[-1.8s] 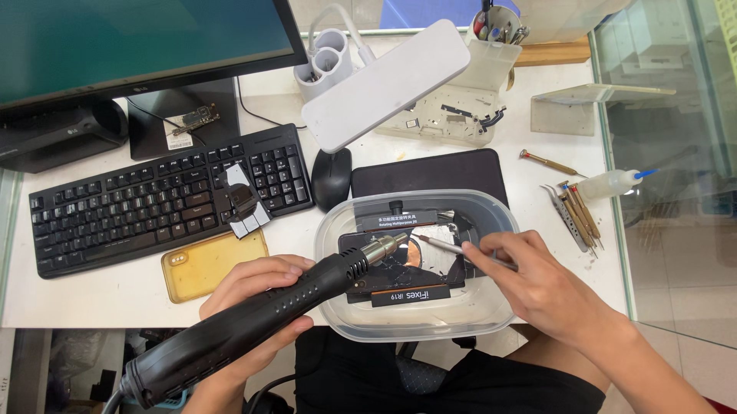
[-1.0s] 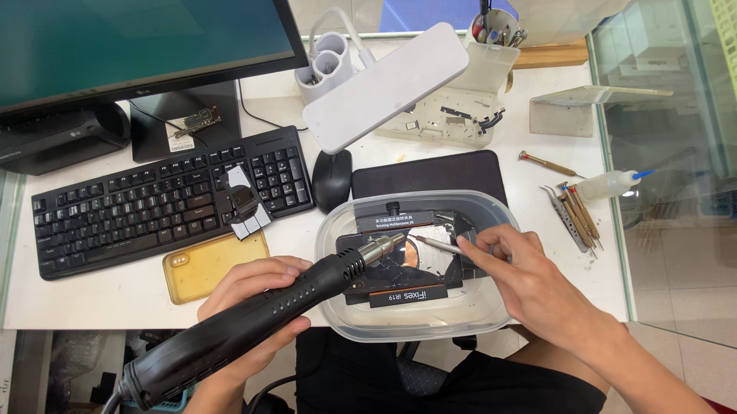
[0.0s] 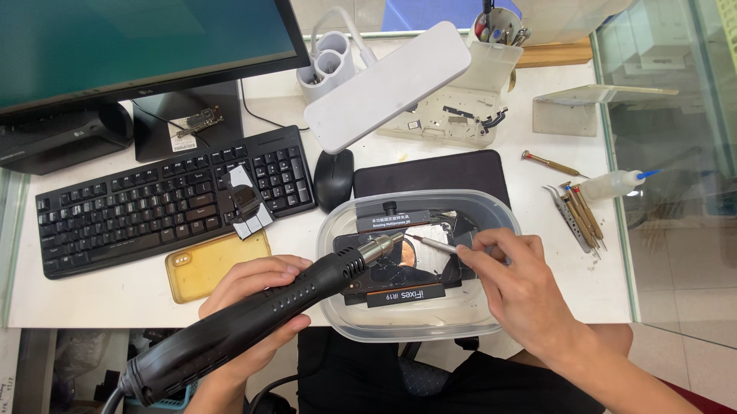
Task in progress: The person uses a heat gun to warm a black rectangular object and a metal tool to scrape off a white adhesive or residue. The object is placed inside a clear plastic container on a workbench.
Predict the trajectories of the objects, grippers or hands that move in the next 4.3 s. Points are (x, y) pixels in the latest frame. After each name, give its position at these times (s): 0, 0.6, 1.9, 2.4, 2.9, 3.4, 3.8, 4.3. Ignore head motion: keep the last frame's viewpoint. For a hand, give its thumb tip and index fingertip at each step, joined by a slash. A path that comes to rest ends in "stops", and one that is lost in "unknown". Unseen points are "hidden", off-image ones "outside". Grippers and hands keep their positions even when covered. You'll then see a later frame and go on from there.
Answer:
left hand: (315, 313)/(293, 275) (313, 314)/(290, 276) (306, 314)/(282, 274) (309, 312)/(286, 274) (308, 311)/(284, 273) (306, 310)/(282, 272) stops
right hand: (475, 272)/(458, 253) (472, 267)/(459, 246) (471, 247)/(455, 229) (472, 256)/(448, 233) (464, 257)/(456, 240) (463, 257)/(452, 241) stops

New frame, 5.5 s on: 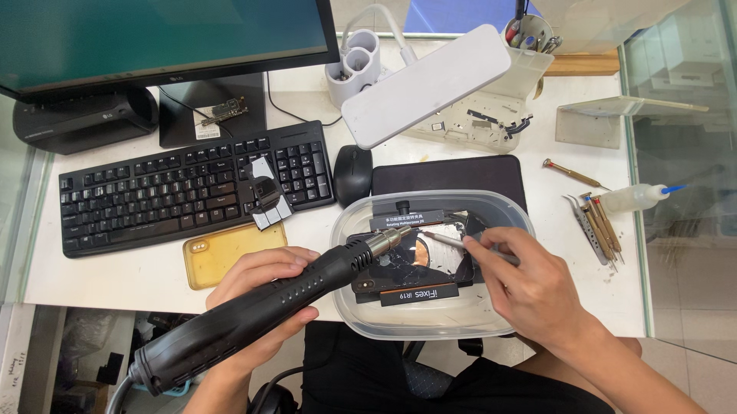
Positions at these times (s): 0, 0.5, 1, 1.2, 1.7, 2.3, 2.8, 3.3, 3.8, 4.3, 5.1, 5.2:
metal scraper tool: (463, 244) (469, 235) (469, 230) (469, 232) (468, 235) (469, 233) (467, 227) (465, 230) stops
right hand: (482, 262)/(467, 242) (490, 249)/(474, 232) (489, 245)/(473, 229) (488, 246)/(473, 230) (486, 250)/(471, 232) (489, 247)/(473, 230) (485, 237)/(471, 223) (500, 244)/(474, 226) (494, 245)/(469, 225) (495, 242)/(467, 224) (487, 241)/(465, 222) (487, 239)/(464, 222)

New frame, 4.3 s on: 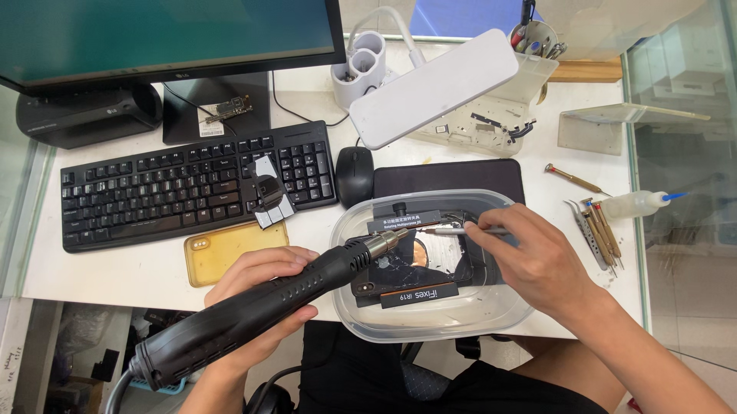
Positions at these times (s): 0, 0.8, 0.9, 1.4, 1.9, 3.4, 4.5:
metal scraper tool: (463, 231) (462, 229) (461, 229) (460, 227) (459, 229) (450, 219) (479, 257)
right hand: (496, 243)/(468, 225) (487, 242)/(466, 223) (487, 241)/(466, 223) (492, 238)/(464, 223) (487, 242)/(461, 225) (491, 233)/(455, 214) (498, 273)/(484, 253)

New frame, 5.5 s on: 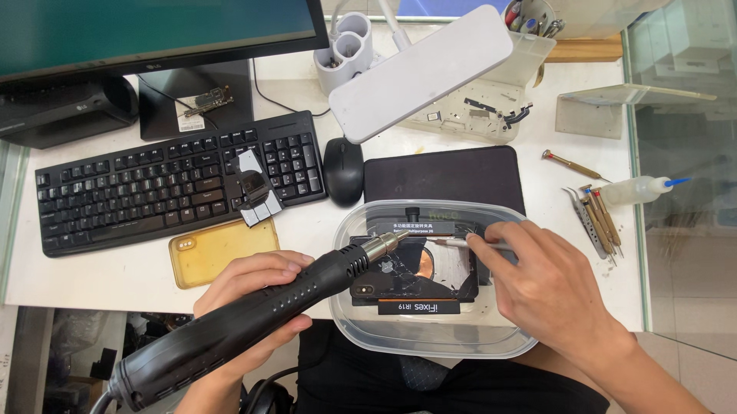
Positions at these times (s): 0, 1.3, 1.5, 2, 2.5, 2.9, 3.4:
metal scraper tool: (470, 244) (461, 244) (460, 244) (459, 243) (457, 241) (451, 248) (452, 247)
black phone in repair clamp: (415, 268) (415, 268) (415, 268) (415, 268) (404, 271) stops
right hand: (509, 267)/(477, 239) (498, 256)/(461, 235) (500, 260)/(459, 235) (497, 259)/(458, 235) (490, 259)/(460, 235) (487, 263)/(455, 241) (483, 262)/(456, 243)

